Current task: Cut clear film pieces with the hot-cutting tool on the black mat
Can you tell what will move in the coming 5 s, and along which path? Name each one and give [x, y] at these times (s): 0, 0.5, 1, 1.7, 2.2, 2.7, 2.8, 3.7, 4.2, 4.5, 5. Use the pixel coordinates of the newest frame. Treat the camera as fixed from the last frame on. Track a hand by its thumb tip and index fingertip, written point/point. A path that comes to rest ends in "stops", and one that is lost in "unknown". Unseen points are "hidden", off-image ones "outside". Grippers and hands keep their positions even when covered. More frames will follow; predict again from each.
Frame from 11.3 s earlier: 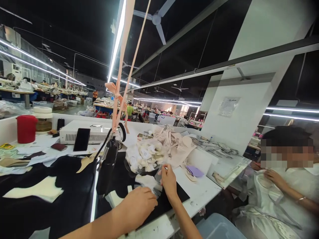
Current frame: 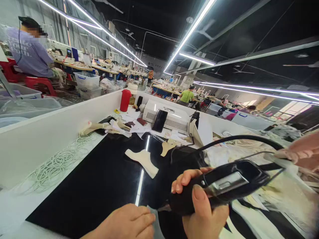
black hot-cutting tool: [217, 188] [214, 187] [212, 185] [205, 182] [278, 237] outside outside outside [219, 215] [186, 198] [178, 197]
translucent gray shaped film piece: [156, 224] [155, 223] [156, 223] [155, 222] [157, 235] [156, 235] [156, 234] [157, 233] [140, 228] stops
left hand: [151, 229]/[153, 231] [150, 228]/[150, 232] [152, 226]/[150, 232] [152, 229]/[150, 234] outside outside/[156, 238] outside/[156, 238] outside/[158, 237] [129, 207]/[139, 206] [116, 217]/[125, 216] [117, 207]/[126, 211]
right hand: [194, 181]/[201, 173] [195, 180]/[200, 171] [190, 179]/[197, 170] [184, 175]/[191, 170] [248, 229]/[244, 204] outside/[249, 217] outside/[246, 215] outside/[258, 219] [191, 202]/[201, 186] [163, 192]/[174, 179] [157, 188]/[167, 178]

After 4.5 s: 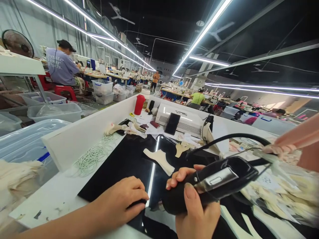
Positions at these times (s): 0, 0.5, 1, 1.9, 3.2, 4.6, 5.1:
black hot-cutting tool: [206, 185] [199, 184] [202, 189] [233, 195] [222, 202] [236, 198] [244, 207]
translucent gray shaped film piece: [159, 218] [159, 218] [159, 218] [167, 225] [160, 227] [163, 210] [163, 213]
left hand: [140, 205]/[148, 204] [140, 196]/[148, 200] [140, 198]/[150, 204] [162, 232]/[176, 215] outside/[173, 218] outside/[172, 210] outside/[176, 214]
right hand: [186, 180]/[195, 171] [181, 177]/[188, 170] [180, 180]/[187, 174] [210, 183]/[218, 178] [202, 196]/[205, 182] [211, 188]/[221, 182] [218, 194]/[224, 187]

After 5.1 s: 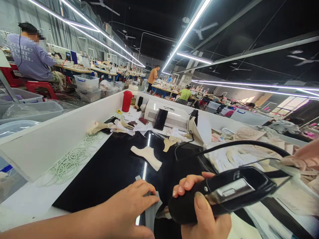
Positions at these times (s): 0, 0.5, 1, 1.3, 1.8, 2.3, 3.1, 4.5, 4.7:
black hot-cutting tool: [219, 195] [229, 206] [231, 217] [234, 209] [238, 195] [226, 198] [222, 200] [237, 198] [235, 196]
translucent gray shaped film piece: [152, 208] [152, 211] [152, 211] [157, 211] [159, 212] [158, 212] [160, 211] [162, 214] [163, 214]
left hand: outside/[163, 207] outside/[163, 207] outside/[163, 206] [149, 217]/[159, 204] [154, 218]/[159, 230] [152, 218]/[158, 225] [145, 235]/[163, 224] outside/[172, 225] outside/[173, 225]
right hand: [198, 185]/[203, 177] [205, 196]/[207, 183] [205, 204]/[208, 190] [208, 200]/[215, 188] [211, 182]/[221, 176] [201, 189]/[210, 181] [197, 191]/[206, 182] [211, 186]/[222, 181] [212, 184]/[223, 180]

